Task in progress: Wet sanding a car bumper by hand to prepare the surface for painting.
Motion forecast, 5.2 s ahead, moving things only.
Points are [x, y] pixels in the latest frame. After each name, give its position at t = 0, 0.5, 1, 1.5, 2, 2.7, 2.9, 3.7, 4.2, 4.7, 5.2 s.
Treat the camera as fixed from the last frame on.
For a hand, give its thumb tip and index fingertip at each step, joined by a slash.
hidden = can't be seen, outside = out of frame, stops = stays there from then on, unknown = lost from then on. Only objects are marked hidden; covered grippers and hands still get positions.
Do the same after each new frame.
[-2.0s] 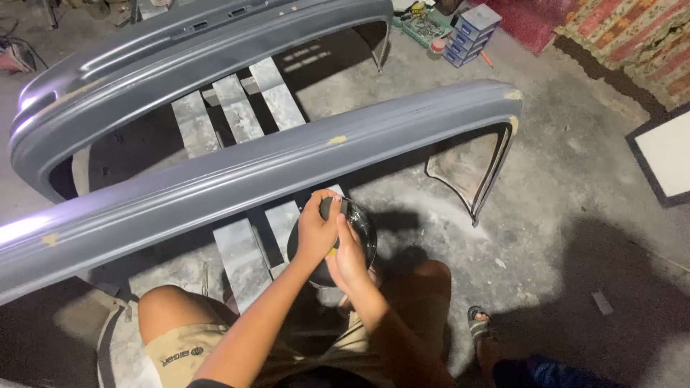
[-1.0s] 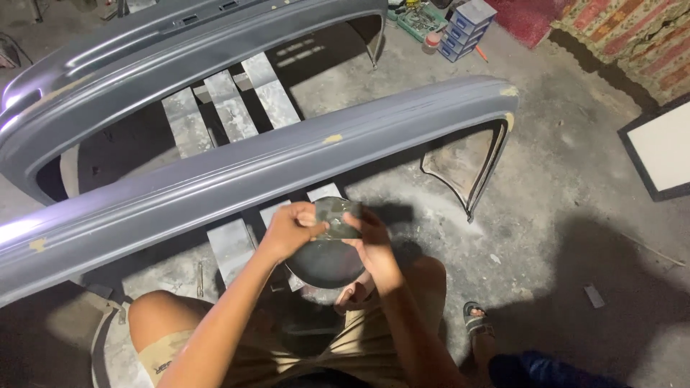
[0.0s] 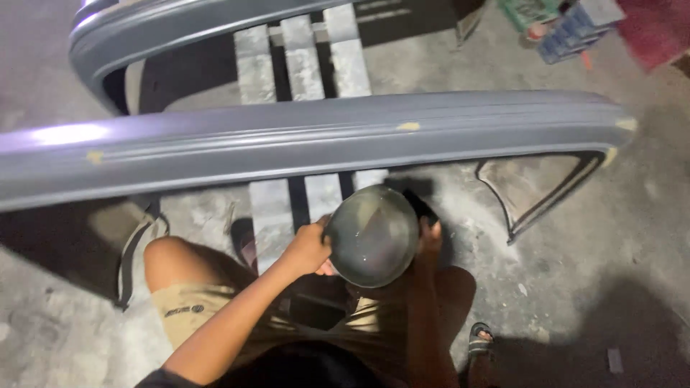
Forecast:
dark sandpaper on a sanding block: [424, 213] [376, 208] [349, 183] [319, 155] [285, 124] [270, 122] [266, 122] [265, 133] [325, 121] hidden hidden
round dark metal water bowl: [372, 236] [320, 234] [300, 232] [299, 231] [299, 236] stops
left hand: [330, 239]/[332, 221] [281, 241]/[282, 223] [262, 246]/[261, 231] [256, 229]/[265, 227] [227, 108]/[231, 107] [229, 103]/[234, 102] [233, 104]/[238, 103] [226, 102]/[236, 105] [236, 106]/[239, 111] [238, 105]/[241, 112] [237, 105]/[240, 118]
right hand: [423, 215]/[423, 220] [372, 208]/[375, 202] [305, 236]/[287, 226] [316, 239]/[309, 231] [294, 145]/[277, 108] [291, 141]/[315, 104] [233, 141]/[255, 115] [241, 155]/[250, 126] [305, 127]/[317, 108] [250, 148]/[257, 122] [259, 142]/[259, 120]

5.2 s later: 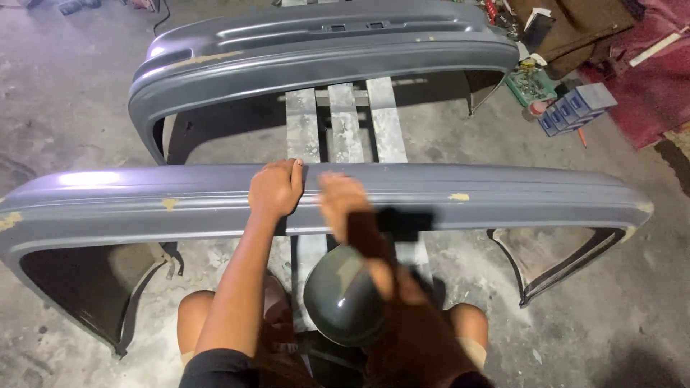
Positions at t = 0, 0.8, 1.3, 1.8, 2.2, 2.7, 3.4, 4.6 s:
dark sandpaper on a sanding block: hidden hidden hidden hidden hidden hidden [433, 183] [384, 179]
left hand: [301, 164]/[297, 174] [286, 159]/[291, 163] [303, 169]/[299, 164] [300, 161]/[296, 146] [304, 164]/[302, 162] [308, 169]/[308, 164] [414, 203]/[402, 174] [281, 179]/[276, 172]
right hand: [317, 198]/[320, 179] [304, 195]/[309, 177] [363, 179]/[373, 171] [334, 186]/[341, 173] [350, 186]/[356, 175] [311, 189]/[318, 178] [461, 183]/[447, 164] [364, 179]/[376, 167]

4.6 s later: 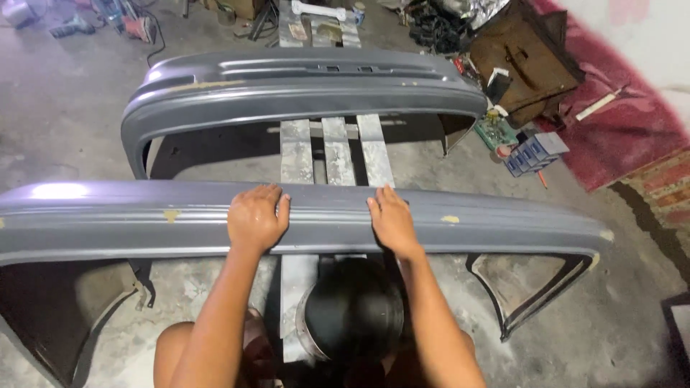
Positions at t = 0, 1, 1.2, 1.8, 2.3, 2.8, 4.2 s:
right hand: [368, 199]/[377, 190] [317, 204]/[324, 193] [334, 210]/[337, 196] [328, 207]/[333, 195] [299, 219]/[307, 198] [320, 216]/[322, 198] [353, 207]/[360, 201]

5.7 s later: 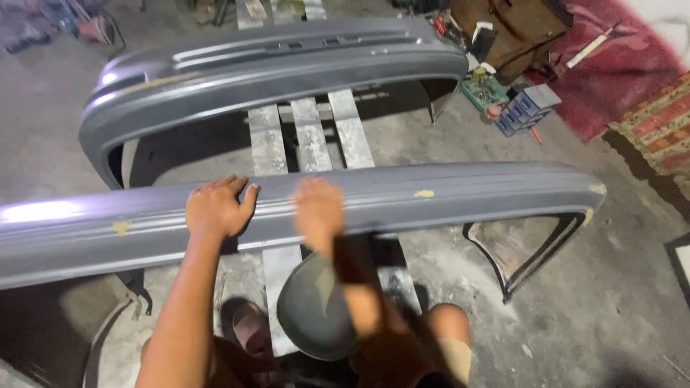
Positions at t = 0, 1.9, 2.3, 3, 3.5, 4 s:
left hand: [254, 187]/[247, 180] [237, 168]/[244, 167] [235, 167]/[246, 162] [243, 171]/[248, 167] [253, 189]/[257, 176] [350, 205]/[336, 180]
right hand: [297, 193]/[304, 182] [302, 199]/[296, 183] [332, 183]/[342, 171] [279, 191]/[280, 175] [295, 208]/[289, 193] [327, 293]/[320, 283]

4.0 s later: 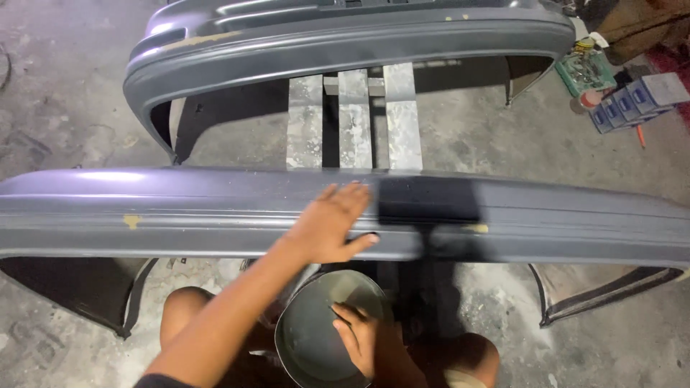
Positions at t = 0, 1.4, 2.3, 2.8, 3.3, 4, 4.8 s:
dark sandpaper on a sanding block: [345, 315] [390, 209] [374, 204] hidden hidden hidden [243, 197]
left hand: [376, 238]/[368, 196] [316, 239]/[315, 200] [264, 241]/[250, 193] [268, 247]/[243, 189] [246, 247]/[210, 188] [238, 248]/[196, 189] [236, 247]/[196, 190]
right hand: [335, 323]/[331, 306] [363, 222]/[368, 200] [341, 212]/[348, 193] [302, 218]/[313, 194] [259, 208]/[265, 189] [272, 215]/[274, 196] [226, 221]/[225, 197]

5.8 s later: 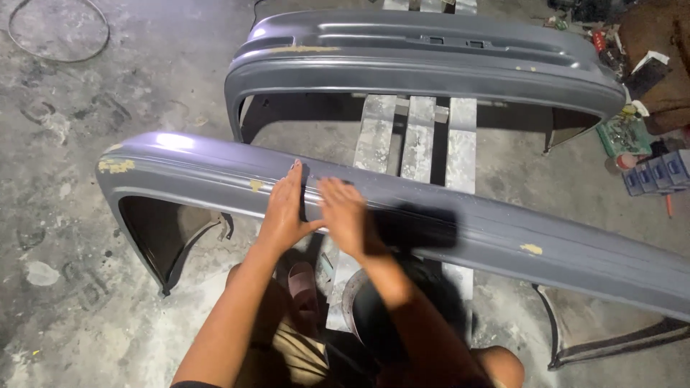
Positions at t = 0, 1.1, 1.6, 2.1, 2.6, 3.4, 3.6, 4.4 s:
dark sandpaper on a sanding block: hidden [382, 202] [357, 196] [360, 196] [350, 193] [334, 189] [341, 191] [371, 199]
left hand: [322, 225]/[302, 165] [308, 221]/[288, 162] [283, 223]/[244, 182] [272, 291]/[240, 259] [285, 276]/[269, 246] [295, 231]/[260, 186] [293, 231]/[257, 182] [332, 228]/[325, 192]
right hand: [325, 204]/[324, 186] [357, 213]/[359, 193] [338, 209]/[337, 187] [339, 209]/[336, 186] [330, 208]/[329, 186] [316, 212]/[311, 187] [306, 204]/[303, 183] [348, 221]/[350, 196]

